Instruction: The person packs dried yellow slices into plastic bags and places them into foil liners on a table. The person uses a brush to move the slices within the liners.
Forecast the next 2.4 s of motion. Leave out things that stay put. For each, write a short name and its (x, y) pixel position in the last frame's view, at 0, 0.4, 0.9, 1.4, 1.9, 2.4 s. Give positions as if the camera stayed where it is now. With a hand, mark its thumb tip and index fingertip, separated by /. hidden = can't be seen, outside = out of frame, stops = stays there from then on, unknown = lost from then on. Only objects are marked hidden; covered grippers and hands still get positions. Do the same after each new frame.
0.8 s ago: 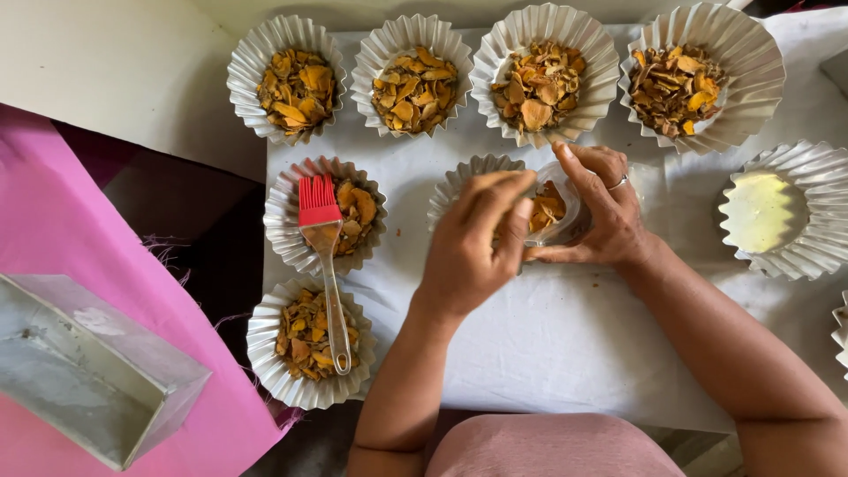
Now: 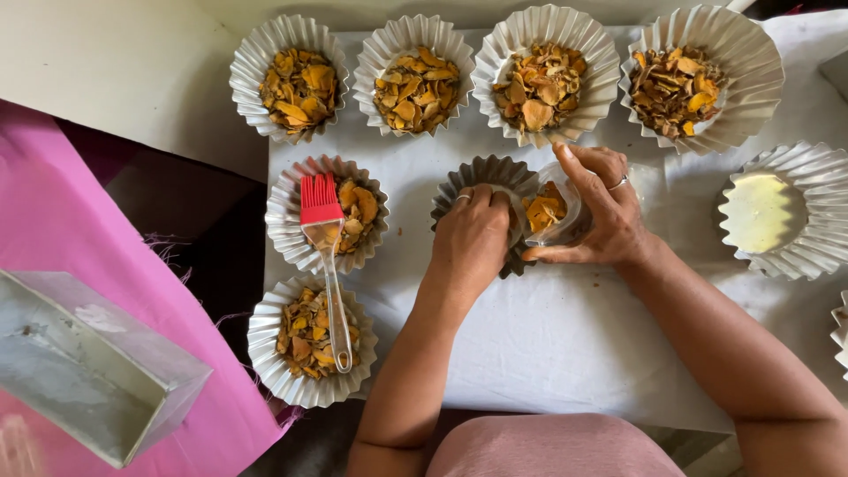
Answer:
clear plastic bag of dried yellow slices: (547, 208) (547, 208) (553, 205) (570, 196) (567, 199) (558, 201)
pinch of dried yellow slices: hidden hidden (544, 197) (513, 216) (493, 227) hidden
left hand: (496, 228)/(498, 209) (497, 205)/(496, 197) (545, 208)/(546, 195) (503, 201)/(512, 195) (471, 220)/(482, 207) (478, 249)/(490, 212)
right hand: (523, 255)/(561, 152) (523, 255)/(559, 152) (520, 255)/(557, 154) (537, 248)/(586, 139) (533, 249)/(582, 140) (534, 253)/(572, 150)

